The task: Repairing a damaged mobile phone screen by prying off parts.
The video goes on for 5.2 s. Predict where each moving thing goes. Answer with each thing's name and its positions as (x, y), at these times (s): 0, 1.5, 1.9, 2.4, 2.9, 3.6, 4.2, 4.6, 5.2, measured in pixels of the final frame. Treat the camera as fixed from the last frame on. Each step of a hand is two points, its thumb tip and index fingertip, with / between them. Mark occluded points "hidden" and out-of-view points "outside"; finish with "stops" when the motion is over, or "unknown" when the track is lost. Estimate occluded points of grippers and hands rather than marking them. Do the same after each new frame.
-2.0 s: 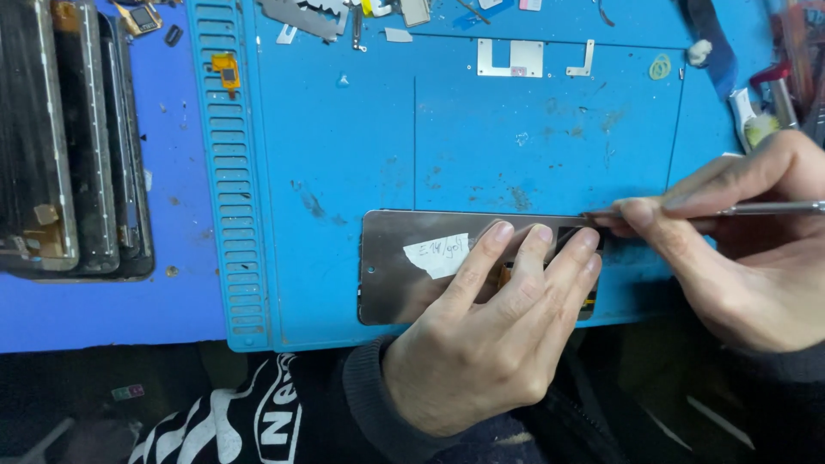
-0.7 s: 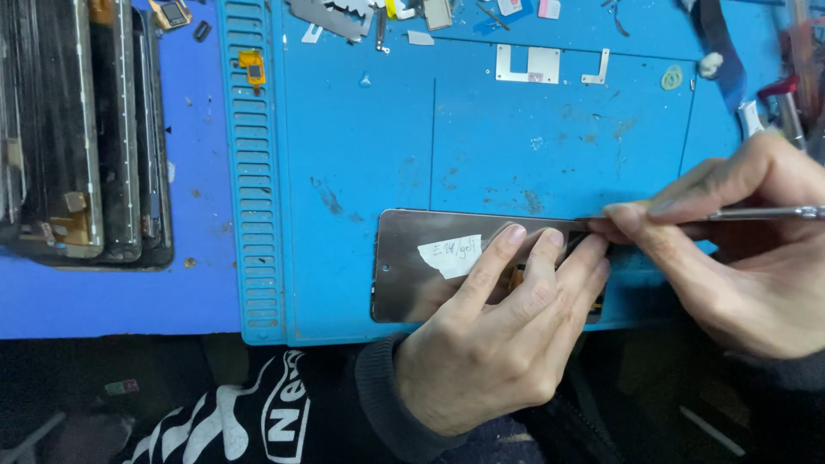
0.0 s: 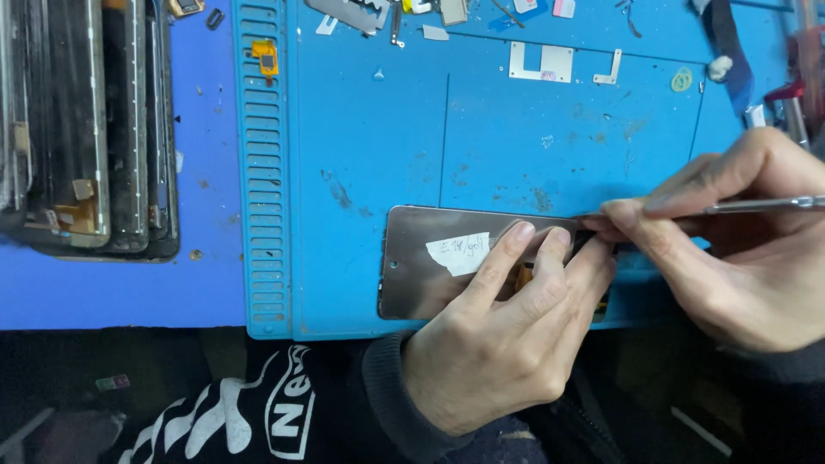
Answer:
thin metal blade tool: (715, 208) (720, 219) (706, 217) (669, 210) (706, 205) (699, 209) (700, 203) (686, 195) (685, 199)
left hand: (578, 313)/(595, 257) (557, 319)/(569, 282) (555, 323)/(561, 290) stops
right hand: (624, 204)/(667, 206) (664, 205)/(701, 200) (625, 207)/(665, 210) (596, 198)/(637, 206) (649, 197)/(690, 192) (631, 197)/(672, 198) (627, 194)/(670, 193) (612, 196)/(655, 202) (611, 196)/(657, 200)

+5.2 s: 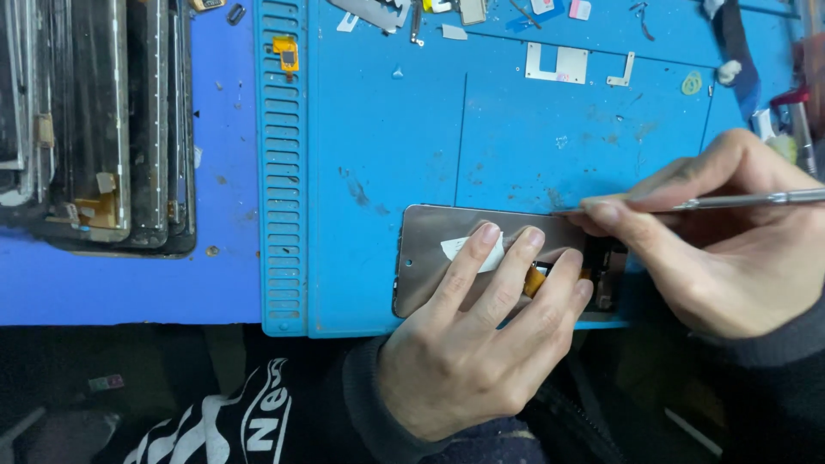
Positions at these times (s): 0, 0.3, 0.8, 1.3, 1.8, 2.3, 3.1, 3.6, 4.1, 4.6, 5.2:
thin metal blade tool: (693, 204) (688, 202) (691, 208) (681, 206) (666, 197) (689, 198) (685, 192) (685, 192) (663, 188) (673, 193) (684, 197)
right hand: (620, 199)/(666, 204) (613, 196)/(658, 203) (612, 198)/(653, 205) (607, 199)/(649, 206) (595, 195)/(637, 202) (619, 193)/(667, 195) (610, 190)/(654, 192) (604, 188)/(648, 192) (593, 192)/(633, 194) (597, 192)/(639, 196) (609, 195)/(653, 197)

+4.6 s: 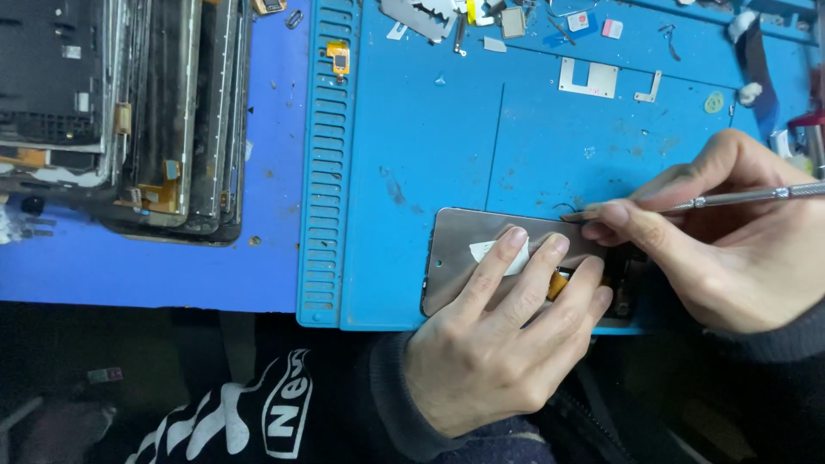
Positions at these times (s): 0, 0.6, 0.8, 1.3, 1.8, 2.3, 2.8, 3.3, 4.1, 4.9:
thin metal blade tool: (699, 202) (709, 207) (695, 202) (701, 205) (677, 198) (670, 205) (686, 218) (678, 196) (669, 198) (671, 196)
left hand: (580, 328)/(592, 285) (579, 328)/(594, 290) (578, 329)/(594, 287) (577, 333)/(594, 289) stops
right hand: (622, 199)/(664, 204) (633, 203)/(678, 206) (612, 202)/(652, 204) (620, 206)/(657, 204) (603, 203)/(643, 204) (595, 204)/(638, 207) (596, 213)/(638, 215) (597, 209)/(634, 207) (583, 211)/(626, 205) (591, 205)/(633, 199)

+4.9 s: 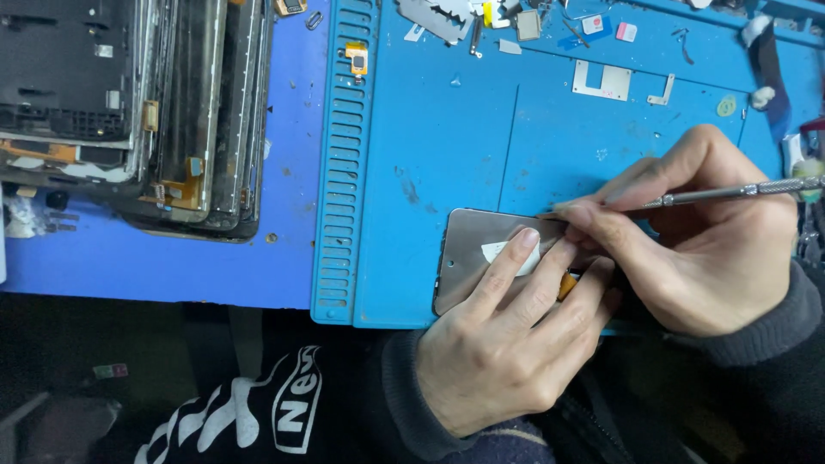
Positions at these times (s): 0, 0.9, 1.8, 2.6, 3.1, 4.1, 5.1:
thin metal blade tool: (683, 197) (678, 202) (679, 215) (686, 217) (665, 217) (666, 210) (677, 210)
left hand: (583, 335)/(592, 289) (579, 331)/(596, 287) (571, 332)/(582, 288) (570, 333)/(587, 285) (565, 330)/(579, 291) (567, 336)/(577, 295) (568, 336)/(587, 289)
right hand: (603, 205)/(645, 199) (613, 206)/(651, 189) (604, 216)/(635, 211) (621, 224)/(647, 212) (597, 220)/(629, 211) (590, 214)/(625, 209) (602, 213)/(633, 207)

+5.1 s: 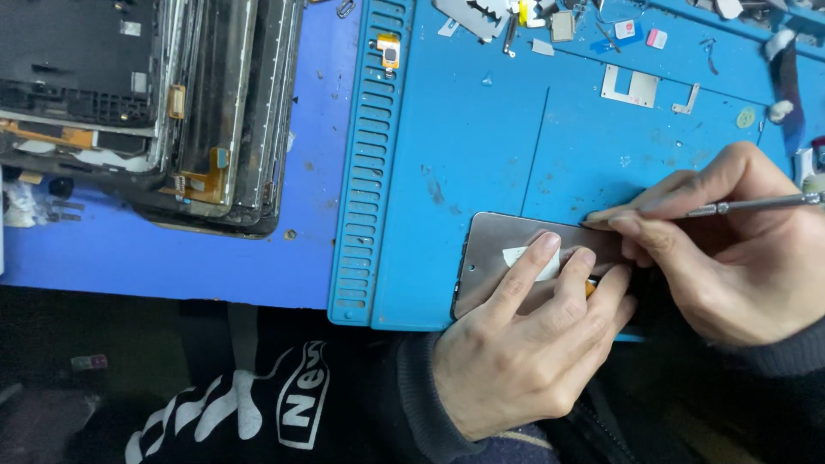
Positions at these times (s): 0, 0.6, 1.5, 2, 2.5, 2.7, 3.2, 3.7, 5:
thin metal blade tool: (709, 210) (731, 213) (716, 209) (709, 209) (722, 210) (707, 204) (698, 199) (727, 207) (702, 203)
right hand: (628, 210)/(662, 206) (667, 214)/(718, 197) (652, 202)/(694, 207) (635, 203)/(680, 209) (643, 206)/(686, 206) (634, 206)/(678, 204) (628, 204)/(673, 199) (641, 207)/(685, 202) (630, 210)/(673, 209)

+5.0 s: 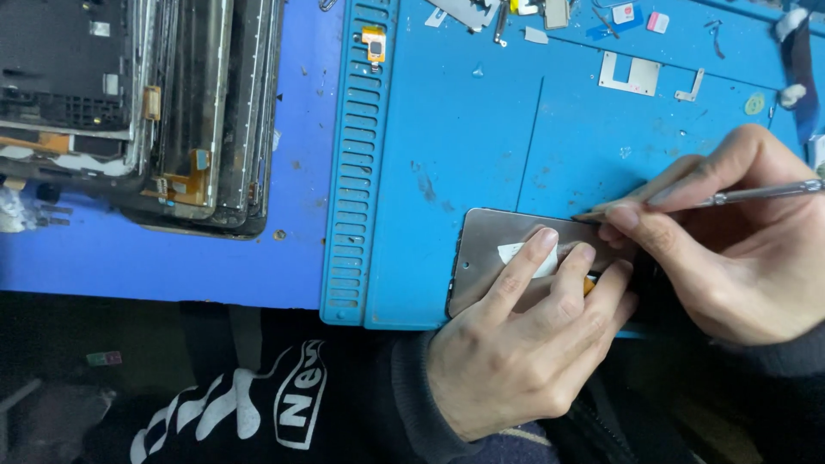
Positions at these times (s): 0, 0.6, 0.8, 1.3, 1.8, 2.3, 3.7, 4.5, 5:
thin metal blade tool: (709, 201) (711, 218) (689, 209) (718, 227) (769, 236) (780, 238) (735, 211) (715, 200) (705, 192)
phone screen panel with white label: (558, 271) (561, 275) (560, 272) (555, 275) (593, 276) (623, 273) (598, 270) stops
left hand: (592, 336)/(614, 284) (585, 333)/(607, 289) (584, 334)/(599, 293) (615, 360)/(628, 316) (589, 362)/(612, 313) (597, 340)/(629, 300) (583, 336)/(593, 301) (585, 329)/(587, 308) (587, 333)/(586, 309)
right hand: (634, 209)/(678, 207) (631, 218)/(669, 212) (623, 214)/(656, 207) (646, 225)/(687, 220) (694, 229)/(741, 235) (714, 225)/(763, 223) (667, 204)/(705, 202) (642, 203)/(682, 201) (633, 201)/(671, 194)

